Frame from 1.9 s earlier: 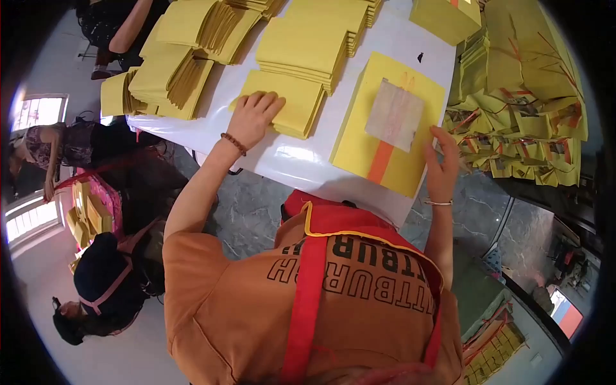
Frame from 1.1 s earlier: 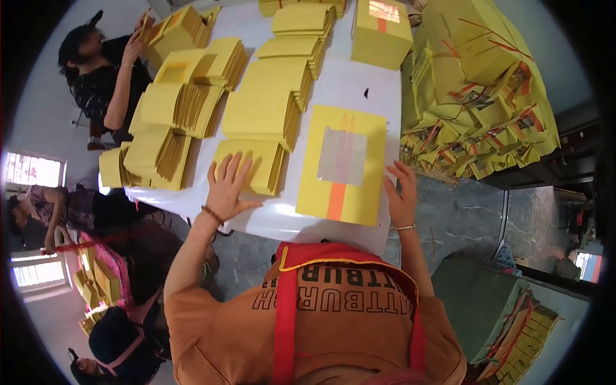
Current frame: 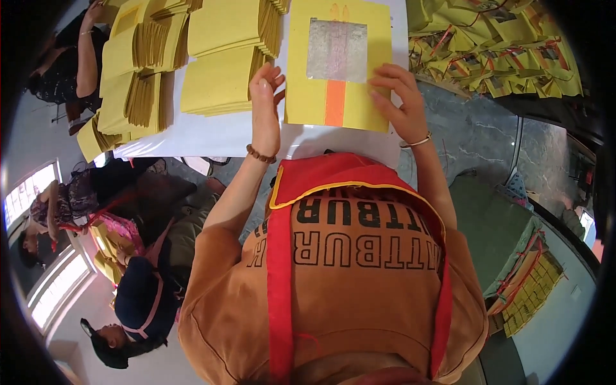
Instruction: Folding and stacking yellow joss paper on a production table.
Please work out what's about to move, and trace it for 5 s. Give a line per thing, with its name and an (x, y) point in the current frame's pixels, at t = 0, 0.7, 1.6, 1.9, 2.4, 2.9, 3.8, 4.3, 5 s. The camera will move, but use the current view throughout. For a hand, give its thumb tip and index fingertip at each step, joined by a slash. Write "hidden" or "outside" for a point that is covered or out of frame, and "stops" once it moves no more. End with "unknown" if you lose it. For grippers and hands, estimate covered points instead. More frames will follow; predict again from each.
yellow joss paper bundle: (338, 61) (338, 61) (338, 55) (339, 55) (339, 56) (338, 57) (340, 53) (338, 73) (340, 67)
left hand: (258, 81)/(267, 65) (312, 130)/(320, 105) (309, 99)/(306, 95) (311, 95)/(317, 89) (308, 127)/(324, 107) (308, 116)/(324, 104) (304, 103)/(313, 66) (286, 92)/(307, 78) (299, 67)/(290, 77)
right hand: (371, 98)/(371, 85) (362, 102)/(360, 85) (400, 94)/(368, 93) (364, 108)/(366, 90) (372, 102)/(367, 91) (372, 100)/(366, 90) (371, 100)/(364, 90) (379, 98)/(375, 81) (381, 88)/(389, 64)

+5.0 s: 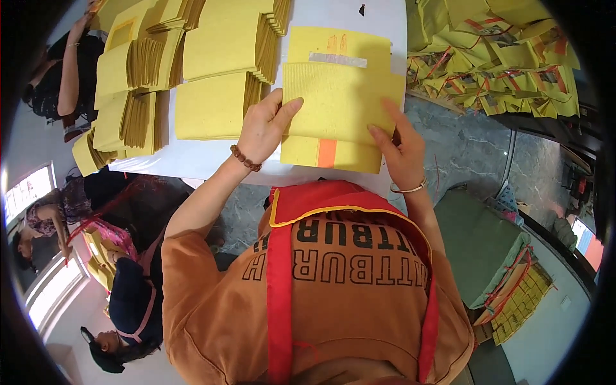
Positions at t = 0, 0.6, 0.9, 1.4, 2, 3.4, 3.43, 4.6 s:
yellow joss paper bundle: (337, 102) (340, 97) (340, 99) (344, 99) (341, 99) (333, 106) (335, 112) (344, 3)
left hand: (296, 102)/(287, 110) (302, 94)/(292, 103) (303, 106)/(287, 81) (353, 134)/(362, 91) (334, 120)/(350, 81) (315, 117)/(317, 104) (305, 128)/(309, 114) (331, 19)/(338, 10)
right hand: (376, 128)/(386, 103) (373, 124)/(381, 101) (373, 122)/(381, 99) (373, 121)/(380, 96) (328, 166)/(333, 120) (379, 115)/(382, 66) (392, 115)/(393, 64) (393, 122)/(392, 106)

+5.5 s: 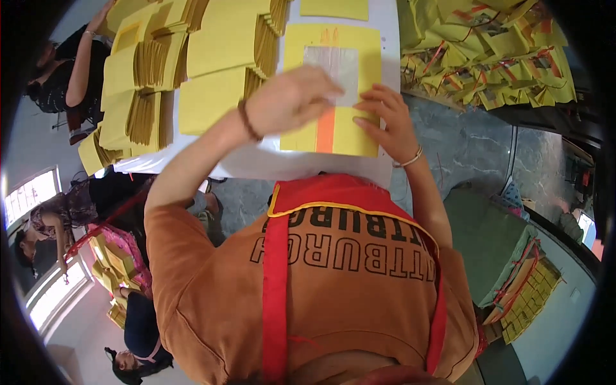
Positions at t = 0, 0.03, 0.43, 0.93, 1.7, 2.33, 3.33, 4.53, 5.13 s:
left hand: (325, 107)/(341, 89) (322, 123)/(337, 103) (309, 145)/(317, 128) (308, 138)/(326, 124) (303, 135)/(323, 122) (290, 117)/(303, 94) (294, 96)/(277, 109) (342, 108)/(350, 71) (339, 117)/(357, 75)
right hand: (360, 120)/(360, 107) (359, 120)/(360, 108) (361, 117)/(361, 108) (361, 124)/(360, 103) (371, 123)/(364, 103) (363, 120)/(365, 96) (367, 115)/(374, 90) (367, 109)/(375, 88) (318, 118)/(328, 75)

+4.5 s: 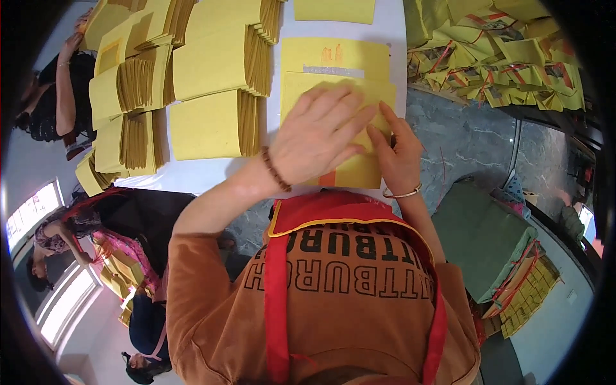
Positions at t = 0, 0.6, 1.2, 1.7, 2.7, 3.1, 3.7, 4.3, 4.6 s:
yellow joss paper bundle: (338, 112) (336, 107) (334, 112) (340, 120) outside outside stops
left hand: (347, 135)/(357, 96) (343, 137)/(363, 93) (334, 148)/(338, 92) (328, 142)/(338, 107) (303, 0)/outside (295, 7)/outside (302, 5)/outside (320, 26)/(324, 4) (321, 28)/(325, 4)
right hand: (373, 131)/(382, 106) (320, 145)/(331, 96) (325, 130)/(332, 90) (375, 118)/(388, 92) outside (351, 9)/outside (345, 20)/(351, 2) (348, 24)/(350, 9) (350, 25)/(349, 9)

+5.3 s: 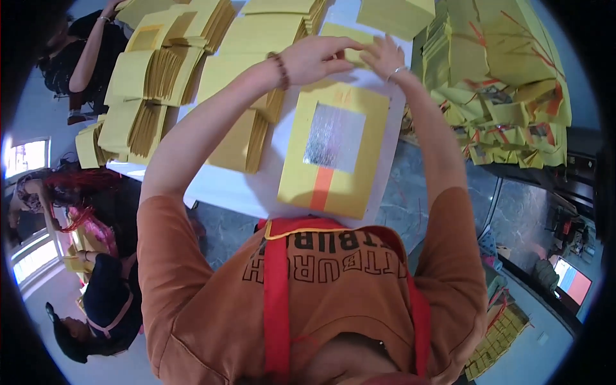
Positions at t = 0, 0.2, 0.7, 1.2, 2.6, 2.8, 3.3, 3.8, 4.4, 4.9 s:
yellow joss paper bundle: (346, 41) (347, 67) stops
yellow joss paper bundle: (334, 147) (334, 147) (331, 143) (331, 139) (335, 132) (334, 129) (328, 172) (333, 149) stops
left hand: (343, 64)/(354, 48) (295, 137)/(305, 118) (297, 202)/(306, 181) (295, 190)/(301, 179) (294, 180)/(299, 166) (292, 170)/(306, 146) (287, 200)/(300, 185) (298, 150)/(299, 147) (296, 146)/(284, 128) (342, 176)/(343, 134)
right hand: (359, 59)/(359, 49) (370, 52)/(369, 37) (348, 174)/(350, 162) (369, 164)/(351, 164) (357, 173)/(354, 158) (358, 173)/(353, 160) (357, 209)/(354, 197) (359, 175)/(368, 156) (358, 169)/(365, 151) (355, 174)/(365, 154)

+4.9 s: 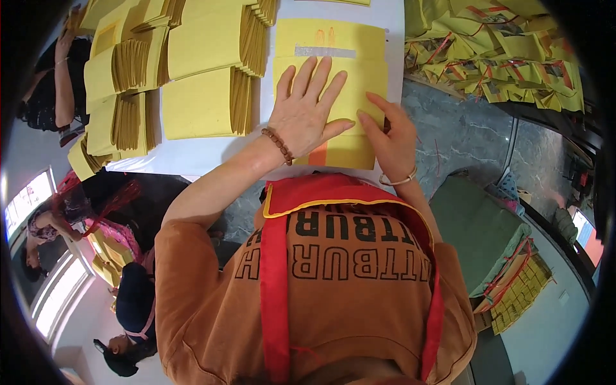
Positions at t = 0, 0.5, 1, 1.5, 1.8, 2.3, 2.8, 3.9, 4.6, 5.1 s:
yellow joss paper bundle: (330, 96) (328, 96) (330, 97) (352, 77) outside outside outside hidden hidden hidden
yellow joss paper bundle: hidden hidden hidden hidden (332, 89) (332, 89) (332, 89) (329, 77) stops
left hand: (347, 124)/(341, 75) (332, 118)/(325, 64) (318, 131)/(330, 88) (330, 108)/(354, 82) (338, 125)/(352, 95) (343, 134)/(354, 103) (339, 133)/(352, 106) (295, 137)/(299, 129) (299, 159)/(313, 142) (298, 151)/(301, 140)
right hand: (361, 120)/(371, 96) (332, 117)/(341, 79) (361, 106)/(373, 73) (403, 83)/(392, 72) outside outside outside (383, 127)/(366, 109) (372, 129)/(362, 106) (377, 128)/(362, 108)

